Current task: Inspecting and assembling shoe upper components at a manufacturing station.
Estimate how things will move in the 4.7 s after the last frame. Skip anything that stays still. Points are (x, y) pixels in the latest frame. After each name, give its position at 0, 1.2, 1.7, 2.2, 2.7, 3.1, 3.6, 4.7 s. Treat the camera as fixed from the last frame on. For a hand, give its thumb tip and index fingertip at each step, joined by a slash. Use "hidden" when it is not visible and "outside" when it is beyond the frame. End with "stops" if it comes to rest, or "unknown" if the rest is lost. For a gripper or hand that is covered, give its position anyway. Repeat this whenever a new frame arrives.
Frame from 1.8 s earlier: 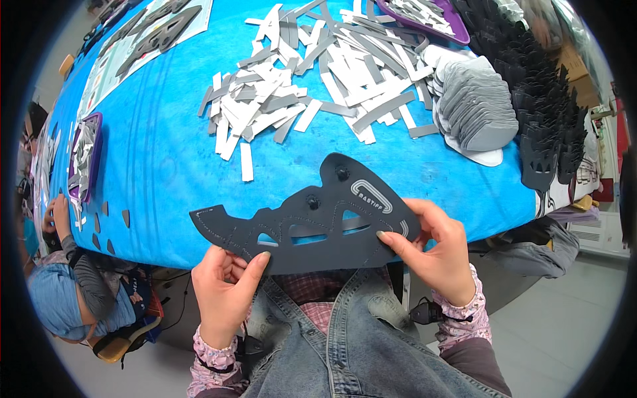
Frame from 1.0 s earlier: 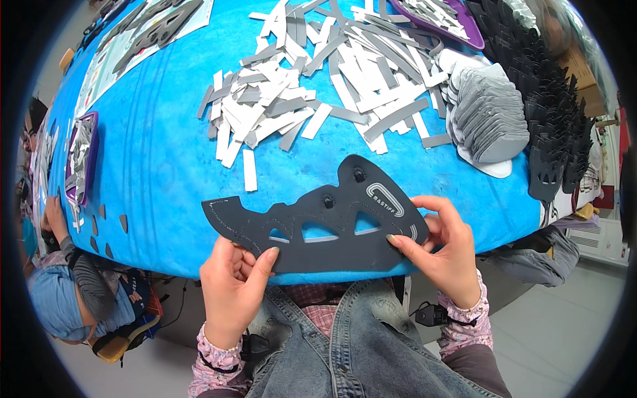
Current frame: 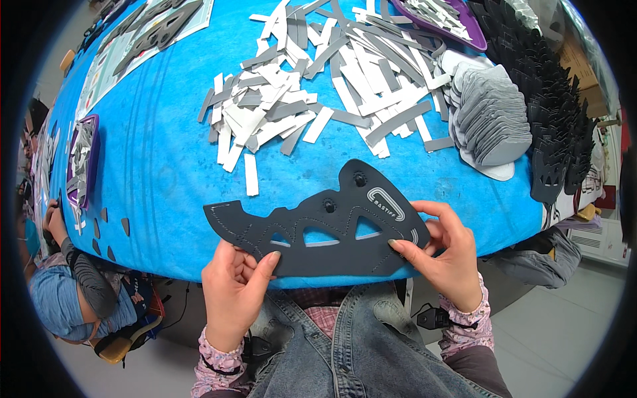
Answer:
black shoe upper panel with cutouts: (335, 224) (333, 224) (335, 224) (334, 222) (335, 220) (339, 227) (326, 272) (318, 299)
left hand: (272, 255)/(256, 234) (267, 253)/(252, 232) (270, 252)/(255, 236) (271, 251)/(256, 234) (271, 251)/(255, 227) (273, 265)/(259, 248) (286, 310)/(291, 268) (265, 303)/(276, 281)

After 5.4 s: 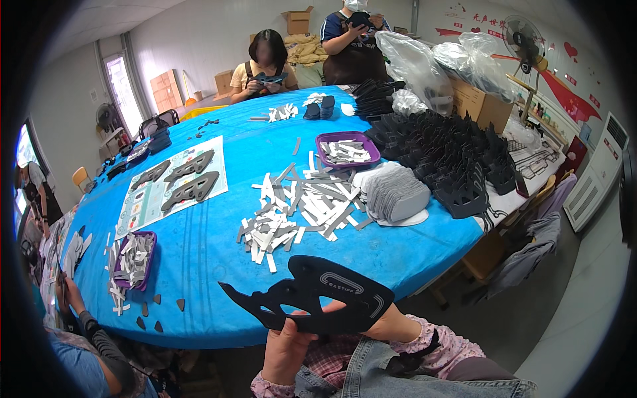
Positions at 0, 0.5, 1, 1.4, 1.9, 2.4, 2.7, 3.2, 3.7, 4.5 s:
black shoe upper panel with cutouts: (313, 298) (318, 302) (302, 296) (289, 296) (215, 317) (249, 303) (251, 305) (243, 293) (250, 281) (175, 296)
left hand: (286, 316)/(300, 308) (294, 317)/(311, 311) (279, 315)/(294, 309) (268, 319)/(282, 313) (223, 323)/(225, 318) (239, 319)/(255, 306) (239, 320)/(257, 309) (236, 308)/(246, 296) (252, 293)/(253, 283) (200, 306)/(197, 297)
right hand: (334, 324)/(325, 301) (337, 329)/(327, 295) (350, 285)/(355, 245) (372, 213)/(389, 170) (427, 202)/(397, 191) (329, 321)/(312, 308) (329, 323)/(315, 310) (396, 206)/(392, 174) (368, 274)/(355, 243) (470, 202)/(447, 184)

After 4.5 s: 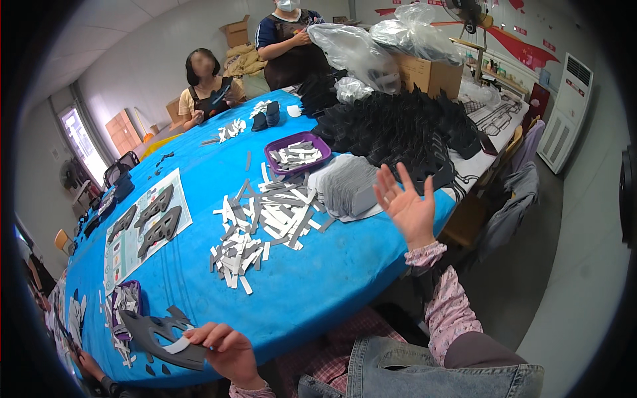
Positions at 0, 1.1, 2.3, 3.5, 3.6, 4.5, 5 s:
black shoe upper panel with cutouts: (164, 336) (393, 305) (284, 293) (255, 302) (257, 302) (242, 308) (246, 308)
left hand: (189, 340)/(183, 333) (363, 316)/(382, 317) (265, 314)/(278, 307) (235, 328)/(242, 319) (237, 329)/(243, 320) (229, 336)/(234, 327) (232, 335)/(237, 324)
right hand: (433, 175)/(404, 163) (315, 250)/(305, 236) (324, 319)/(305, 299) (363, 185)/(365, 177) (368, 178)/(367, 169) (338, 217)/(334, 189) (363, 191)/(360, 176)

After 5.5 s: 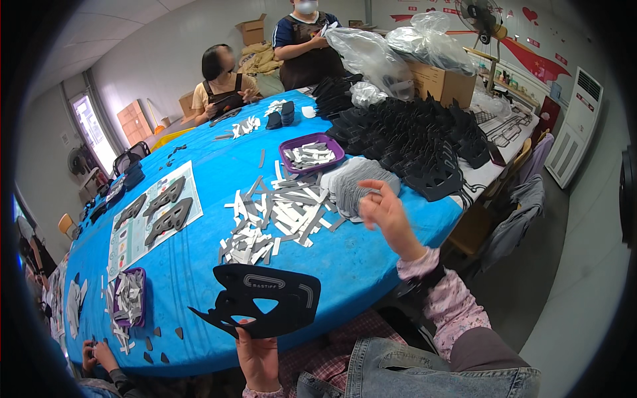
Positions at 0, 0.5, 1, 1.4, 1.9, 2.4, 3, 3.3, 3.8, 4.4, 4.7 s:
black shoe upper panel with cutouts: (253, 302) (252, 304) (279, 308) (290, 304) (302, 299) (291, 305) (288, 304) (287, 299) (303, 306) (316, 296) (314, 298)
left hand: (233, 328)/(239, 317) (235, 331)/(241, 321) (258, 330)/(270, 317) (267, 326)/(279, 316) (283, 318)/(292, 312) (273, 323)/(283, 314) (272, 322)/(283, 315) (270, 321)/(280, 311) (278, 330)/(281, 319) (299, 331)/(294, 316) (300, 331)/(295, 319)
right hand: (359, 210)/(354, 186) (344, 239)/(341, 204) (312, 326)/(296, 309) (314, 332)/(297, 314) (321, 318)/(307, 305) (316, 322)/(304, 306) (321, 326)/(310, 315) (317, 326)/(306, 309) (310, 325)/(301, 312) (321, 328)/(312, 318) (322, 329)/(311, 317)

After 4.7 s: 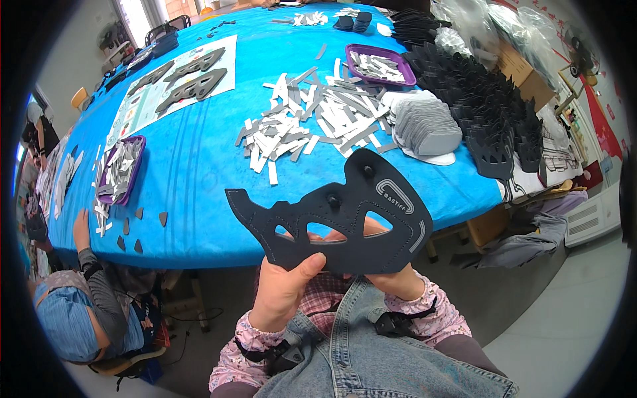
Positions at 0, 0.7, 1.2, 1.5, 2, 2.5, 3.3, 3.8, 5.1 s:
black shoe upper panel with cutouts: (347, 220) (344, 219) (333, 216) (347, 216) (352, 215) (363, 215) (335, 220) (333, 223) (327, 223)
left hand: (318, 256)/(313, 237) (318, 249)/(315, 235) (312, 243)/(306, 234) (318, 242)/(313, 228) (312, 236)/(317, 224) (327, 243)/(331, 215) (326, 252)/(326, 234) (324, 251)/(323, 235) (318, 250)/(316, 234)
right hand: (342, 261)/(334, 241) (344, 254)/(333, 234) (338, 250)/(329, 227) (351, 239)/(339, 226) (360, 234)/(354, 227) (366, 236)/(363, 221) (347, 259)/(343, 235) (347, 251)/(344, 231) (351, 250)/(348, 222)

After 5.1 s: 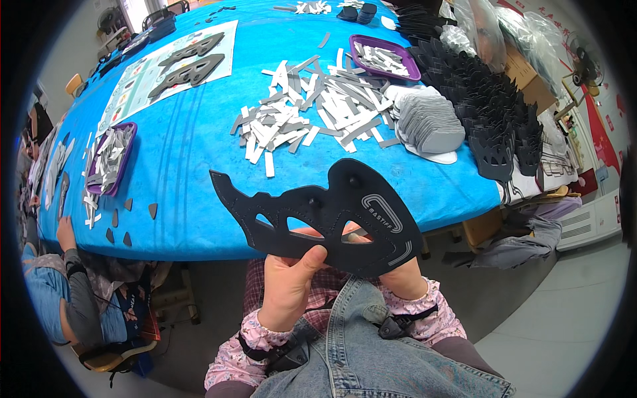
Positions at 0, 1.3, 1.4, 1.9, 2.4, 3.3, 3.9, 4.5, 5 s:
right hand: (352, 249)/(349, 219) (359, 253)/(355, 231) (359, 253)/(354, 230) (362, 252)/(357, 229) (365, 250)/(359, 224) (360, 244)/(350, 218) (362, 255)/(357, 230) (365, 250)/(358, 225) (362, 262)/(355, 238)

